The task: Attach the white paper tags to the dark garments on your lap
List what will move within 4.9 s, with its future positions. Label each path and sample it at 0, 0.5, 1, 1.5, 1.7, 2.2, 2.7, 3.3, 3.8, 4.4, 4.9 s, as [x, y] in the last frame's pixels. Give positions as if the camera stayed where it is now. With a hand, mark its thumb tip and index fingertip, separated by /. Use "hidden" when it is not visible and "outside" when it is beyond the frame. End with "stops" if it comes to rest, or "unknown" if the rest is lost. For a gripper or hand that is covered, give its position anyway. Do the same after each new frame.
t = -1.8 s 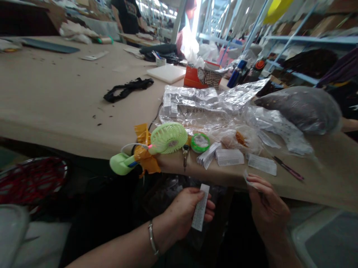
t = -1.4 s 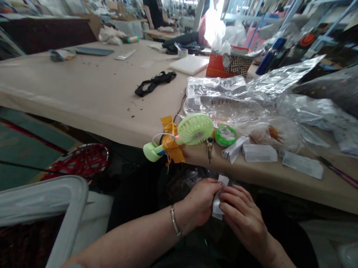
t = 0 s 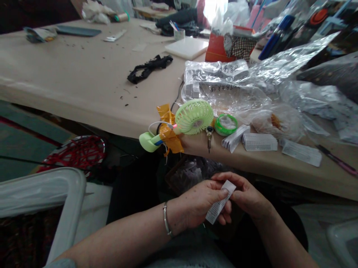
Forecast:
white paper tag bundle: [220, 203] [214, 194] [208, 192] [208, 167] [209, 161] [209, 158] [209, 156] hidden hidden hidden hidden
white paper tag bundle: hidden hidden hidden hidden hidden hidden hidden hidden [230, 171] [228, 178] [235, 180]
left hand: [235, 190]/[232, 201] [229, 181]/[227, 191] [221, 175]/[221, 185] [211, 169]/[214, 177] [207, 162]/[211, 166] [205, 156]/[209, 163] [205, 154]/[207, 162] [201, 168]/[205, 166] [232, 159]/[235, 168] [233, 166]/[236, 169] [250, 169]/[245, 173]
right hand: [228, 195]/[220, 182] [224, 185]/[220, 170] [220, 176]/[218, 171] [212, 165]/[212, 169] [210, 161]/[210, 164] [212, 158]/[211, 159] [212, 155]/[211, 157] [235, 157]/[233, 148] [237, 181]/[230, 182] [256, 162]/[252, 156] [241, 188]/[233, 189]

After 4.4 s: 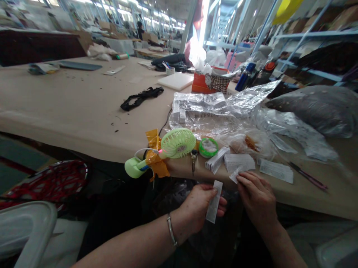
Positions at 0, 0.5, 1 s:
left hand: [218, 188]/[221, 191] [230, 191]/[227, 195] [225, 190]/[225, 194]
right hand: [239, 183]/[235, 177] [225, 213]/[218, 214] [227, 212]/[220, 208]

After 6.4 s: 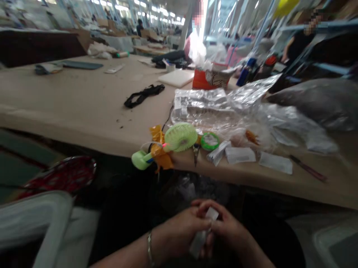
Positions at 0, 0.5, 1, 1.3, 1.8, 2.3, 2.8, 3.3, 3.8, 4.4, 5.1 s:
white paper tag bundle: [203, 232] [196, 220] [195, 221] [195, 221] [192, 206] [194, 177] [195, 173] [195, 170] hidden hidden hidden
white paper tag bundle: hidden hidden hidden hidden hidden hidden hidden hidden hidden [217, 172] [212, 191]
left hand: [218, 225]/[217, 229] [208, 208]/[208, 216] [206, 206]/[207, 214] [206, 203]/[207, 213] [200, 196]/[201, 207] [191, 175]/[195, 182] [191, 171]/[194, 178] [191, 168]/[194, 176] [188, 181]/[193, 179] [208, 177]/[212, 183] [215, 180]/[218, 182]
right hand: [207, 228]/[200, 214] [206, 209]/[201, 192] [205, 209]/[200, 194] [205, 203]/[204, 198] [198, 192]/[200, 198] [197, 176]/[198, 179] [198, 171]/[198, 173] [198, 169]/[198, 172] [214, 175]/[213, 168] [221, 184]/[216, 183] [233, 171]/[230, 167]

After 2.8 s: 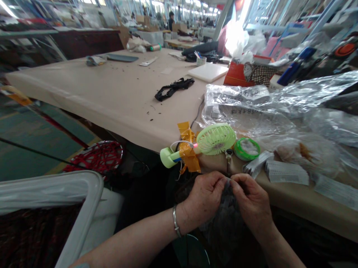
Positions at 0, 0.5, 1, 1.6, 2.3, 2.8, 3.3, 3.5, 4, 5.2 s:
white paper tag bundle: hidden hidden hidden [257, 188] [246, 208] [257, 214] [255, 214] [250, 213] [247, 217] [248, 219]
left hand: [224, 180]/[226, 189] [224, 177]/[227, 186] [217, 190]/[221, 187] [246, 192]/[250, 200] [251, 196]/[254, 199] [272, 205]/[266, 208] [269, 205]/[263, 207] [259, 200]/[258, 203] [252, 203]/[255, 208] [263, 211]/[258, 212]
right hand: [232, 182]/[231, 184] [232, 180]/[232, 182] [254, 191]/[254, 183] [262, 205]/[256, 202] [278, 191]/[272, 185] [264, 228]/[253, 227] [261, 231]/[251, 229] [283, 223]/[282, 209] [315, 207]/[318, 194] [254, 227]/[244, 226]

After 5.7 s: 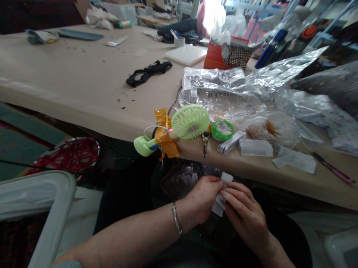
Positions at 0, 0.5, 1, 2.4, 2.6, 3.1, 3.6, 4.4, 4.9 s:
white paper tag bundle: [222, 195] [224, 203] [220, 213] [204, 199] [203, 197] [201, 184] [203, 165] [204, 162] hidden
left hand: [228, 182]/[229, 186] [240, 191]/[239, 202] [240, 209]/[237, 216] [218, 197]/[217, 199] [216, 189]/[216, 197] [211, 181]/[212, 188] [200, 164]/[203, 171] [200, 159]/[203, 169] [193, 171]/[199, 170]
right hand: [228, 204]/[222, 197] [232, 184]/[233, 188] [232, 211]/[219, 192] [215, 188]/[210, 175] [215, 183]/[213, 175] [208, 173]/[210, 179] [206, 164]/[207, 168] [208, 160]/[208, 163] [225, 150]/[223, 143]

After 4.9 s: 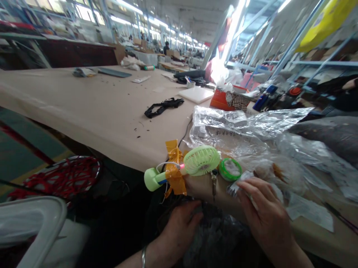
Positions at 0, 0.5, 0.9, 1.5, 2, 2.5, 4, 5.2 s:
white paper tag bundle: hidden hidden [238, 200] [238, 236] [236, 239] [241, 245] [229, 242] outside
left hand: [202, 214]/[207, 212] [201, 230]/[206, 235] [210, 239]/[214, 245] [245, 218]/[249, 224] [241, 222]/[248, 229] [255, 231]/[255, 237] [239, 224]/[236, 227] [255, 263]/outside
right hand: [238, 195]/[235, 186] [249, 197]/[248, 194] [243, 208]/[238, 200] [255, 233]/[255, 214] [268, 222]/[264, 218] [250, 261]/[242, 262] [237, 262]/[227, 260] outside/[238, 251]

